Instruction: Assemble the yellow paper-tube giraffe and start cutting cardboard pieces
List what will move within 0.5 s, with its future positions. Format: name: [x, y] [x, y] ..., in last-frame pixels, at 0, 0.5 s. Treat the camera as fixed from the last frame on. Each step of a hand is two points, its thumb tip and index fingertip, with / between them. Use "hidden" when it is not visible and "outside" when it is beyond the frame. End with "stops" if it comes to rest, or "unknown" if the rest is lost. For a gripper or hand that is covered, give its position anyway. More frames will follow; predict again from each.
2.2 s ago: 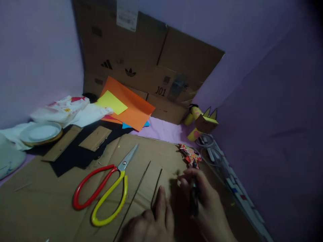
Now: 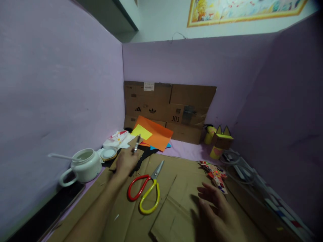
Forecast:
left hand: [138, 153]/[138, 151] [147, 174]/[145, 171]
right hand: [199, 198]/[200, 187] [202, 200]/[202, 194]

